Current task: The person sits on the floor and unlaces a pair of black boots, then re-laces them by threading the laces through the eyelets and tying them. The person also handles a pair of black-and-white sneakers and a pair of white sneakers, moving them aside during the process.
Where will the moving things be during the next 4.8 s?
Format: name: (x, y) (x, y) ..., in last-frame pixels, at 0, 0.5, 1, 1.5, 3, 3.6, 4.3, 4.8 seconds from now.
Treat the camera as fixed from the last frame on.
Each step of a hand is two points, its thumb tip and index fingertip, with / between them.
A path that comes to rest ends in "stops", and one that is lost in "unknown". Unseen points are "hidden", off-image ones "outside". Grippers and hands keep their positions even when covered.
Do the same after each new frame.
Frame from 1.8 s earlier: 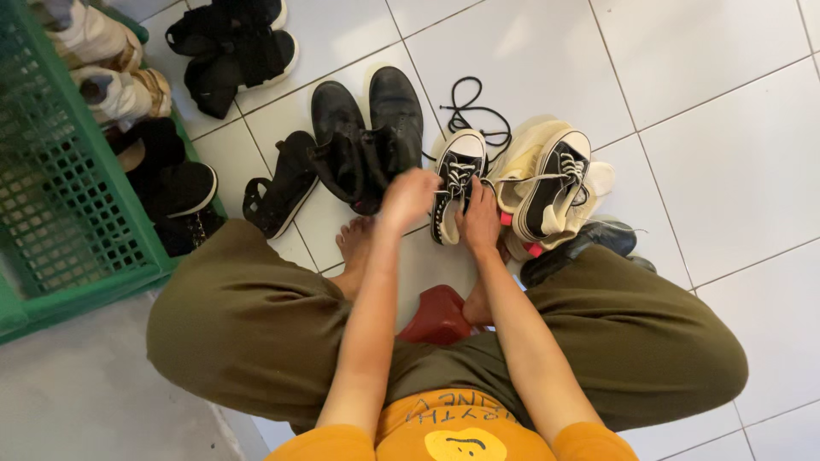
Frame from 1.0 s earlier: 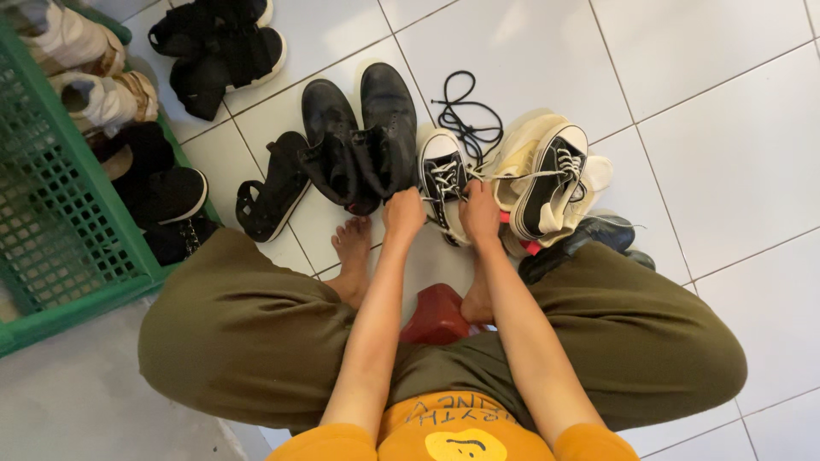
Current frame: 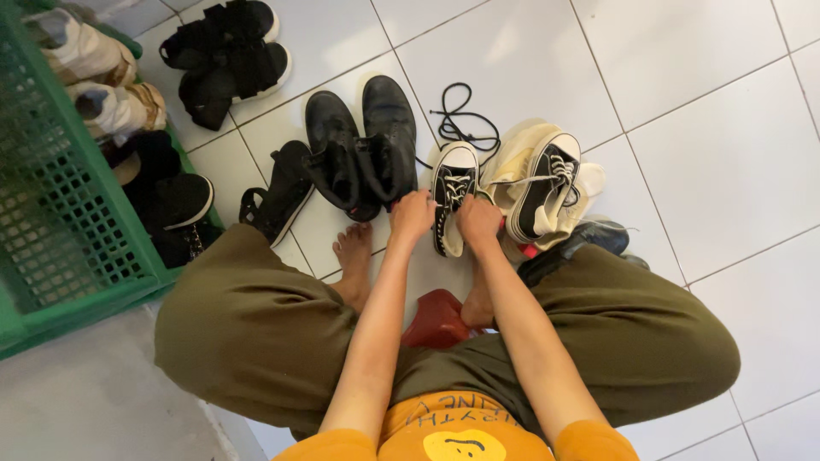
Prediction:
black-and-white canvas sneaker: (454, 192) (479, 155) (419, 99) (418, 99) (454, 161) (454, 161) (445, 165) (410, 155)
black shoelaces: (461, 122) (461, 122) (461, 122) (451, 143) (465, 185) (448, 177) (440, 178) (440, 178)
left hand: (433, 203)/(428, 199) (454, 189)/(445, 176) (401, 149)/(392, 132) (402, 146)/(393, 131) (425, 172)/(421, 166) (411, 200)/(387, 181) (380, 206)/(371, 205) (360, 197)/(349, 195)
right hand: (461, 205)/(469, 205) (479, 168)/(488, 168) (483, 146)/(478, 135) (451, 170)/(453, 162) (462, 178)/(462, 167) (439, 170)/(438, 160) (440, 212)/(442, 198) (424, 203)/(415, 188)

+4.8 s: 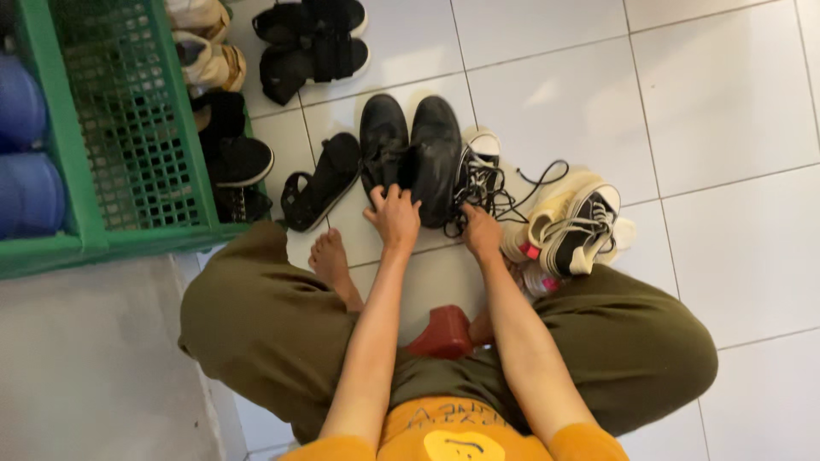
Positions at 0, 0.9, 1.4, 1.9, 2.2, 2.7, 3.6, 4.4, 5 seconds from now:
black-and-white canvas sneaker: (477, 175) (467, 156) (495, 163) (495, 163) (495, 163) (495, 163) (495, 163) (502, 176) (483, 181)
black shoelaces: (488, 196) (480, 186) (477, 199) (478, 203) (473, 199) (494, 196) (495, 180) (492, 181) (554, 189)
left hand: (418, 203)/(408, 199) (455, 205)/(453, 170) (456, 214)/(455, 209) (456, 217)/(456, 216) (457, 202)/(463, 205) (476, 191)/(477, 182) (480, 186)/(477, 172) (480, 194)/(471, 183) (540, 201)/(533, 198)
right hand: (466, 226)/(462, 210) (468, 205)/(468, 201) (482, 194)/(485, 195) (482, 212)/(488, 211) (481, 205)/(485, 207) (518, 188)/(516, 196) (511, 182)/(503, 178) (469, 230)/(482, 214) (554, 247)/(575, 237)

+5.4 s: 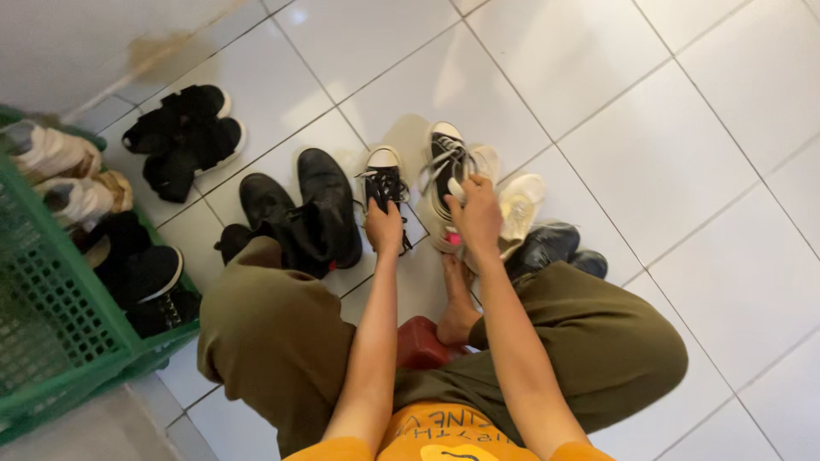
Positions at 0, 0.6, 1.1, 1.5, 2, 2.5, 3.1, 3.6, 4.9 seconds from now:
black-and-white canvas sneaker: (383, 188) (386, 189) (403, 186) (422, 184) (412, 186) (365, 267) stops
black-and-white canvas sneaker: (447, 172) (433, 182) (442, 186) (459, 192) (460, 207) stops
black shoelaces: (384, 196) (390, 225) (403, 241) (409, 245) (402, 225) (390, 242) (371, 270) (367, 274) (371, 269)
left hand: (390, 200)/(378, 198) (392, 226)/(373, 218) (397, 230)/(382, 212) (410, 229)/(397, 210) (404, 220)/(392, 214) (396, 252)/(376, 229) (358, 221)/(361, 214) (266, 228)/(276, 218) (356, 233)/(349, 230)
right hand: (449, 200)/(463, 184) (429, 227)/(435, 222) (435, 226)/(438, 222) (448, 230)/(453, 228) (424, 215)/(438, 214) (385, 232)/(396, 225) (370, 204)/(375, 207) (450, 126)/(452, 135) (398, 190)/(404, 184)

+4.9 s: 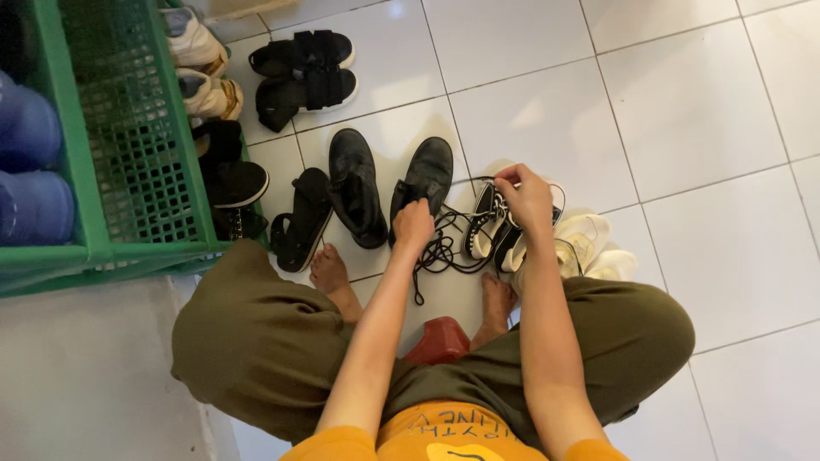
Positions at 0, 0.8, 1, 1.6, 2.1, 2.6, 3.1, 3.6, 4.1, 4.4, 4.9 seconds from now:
black shoelaces: (446, 243) (444, 254) (445, 256) (451, 252) (456, 255) (457, 255) (469, 222) (467, 230) (465, 231) (463, 226) (457, 223)
black leather boot: (422, 190) (423, 217) stops
left hand: (430, 214)/(424, 209) (436, 195)/(440, 190) (417, 186)/(416, 186) (427, 185)/(424, 187) (448, 186)/(441, 185) (438, 183)/(436, 182) (415, 187)/(413, 190) (440, 194)/(434, 194) (434, 187)/(431, 185) (433, 189)/(432, 189) (421, 186)/(422, 188)
right hand: (498, 180)/(503, 177) (474, 195)/(469, 189) (490, 189)/(488, 185) (528, 179)/(518, 178) (462, 199)/(455, 192) (470, 195)/(485, 162) (575, 160)/(562, 168) (480, 200)/(471, 201) (476, 196)/(492, 164) (473, 186)/(469, 188) (463, 196)/(460, 190)

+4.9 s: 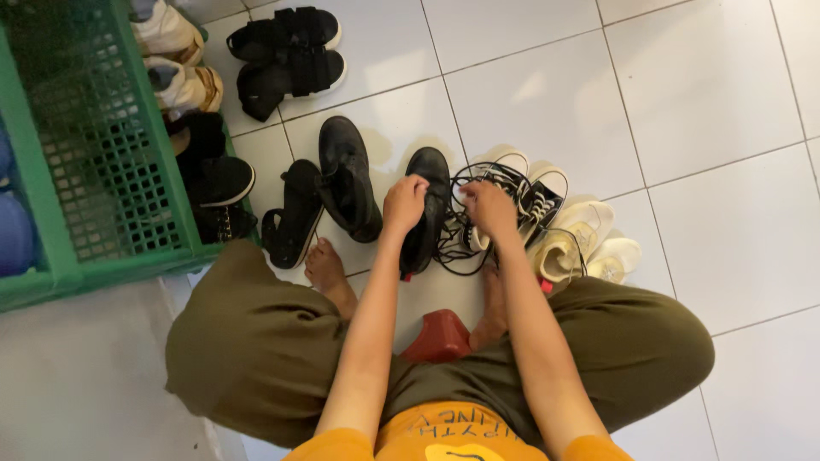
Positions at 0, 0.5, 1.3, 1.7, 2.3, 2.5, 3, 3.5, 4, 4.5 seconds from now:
black shoelaces: (461, 224) (465, 223) (460, 226) (459, 230) (466, 228) (464, 232) (461, 227) (456, 242) (459, 235) (466, 222)
left hand: (423, 186)/(424, 186) (424, 198)/(424, 200) (425, 210)/(429, 207) (424, 212)/(429, 208) (442, 207)/(443, 206) (442, 212)/(442, 203) (422, 161)/(421, 164) (425, 156)/(422, 155) (418, 199)/(415, 196) (408, 201)/(412, 196)
right hand: (467, 196)/(464, 189) (437, 195)/(441, 192) (442, 210)/(443, 205) (440, 215)/(442, 211) (455, 211)/(459, 206) (455, 214)/(453, 198) (449, 223)/(444, 193) (436, 163)/(438, 165) (426, 193)/(424, 190) (424, 202)/(427, 196)

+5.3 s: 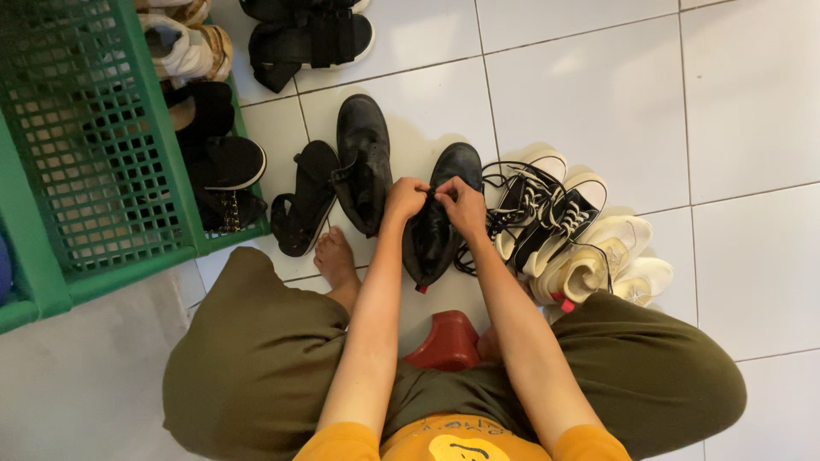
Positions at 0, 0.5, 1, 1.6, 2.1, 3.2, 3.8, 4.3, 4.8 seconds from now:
black shoelaces: (483, 223) (486, 221) (487, 223) (489, 222) (481, 234) (501, 210) (491, 227) (489, 257) (496, 281)
black leather boot: (441, 214) (445, 216) (447, 215) (444, 214) (454, 197) (447, 199) (444, 197) (444, 226) (444, 231)
left hand: (422, 194)/(426, 187) (424, 196)/(429, 190) (429, 195)/(434, 187) (421, 191)/(429, 186) (429, 185)/(441, 177) (432, 181)/(431, 176) (411, 158)/(412, 155) (408, 145)/(408, 143) (421, 161)/(421, 159)
right hand: (439, 195)/(444, 191) (444, 198)/(449, 194) (443, 196)/(447, 193) (442, 192)/(447, 190) (455, 188)/(457, 184) (444, 182)/(450, 175) (464, 221)/(471, 200) (478, 211)/(475, 193) (468, 235)/(475, 217)

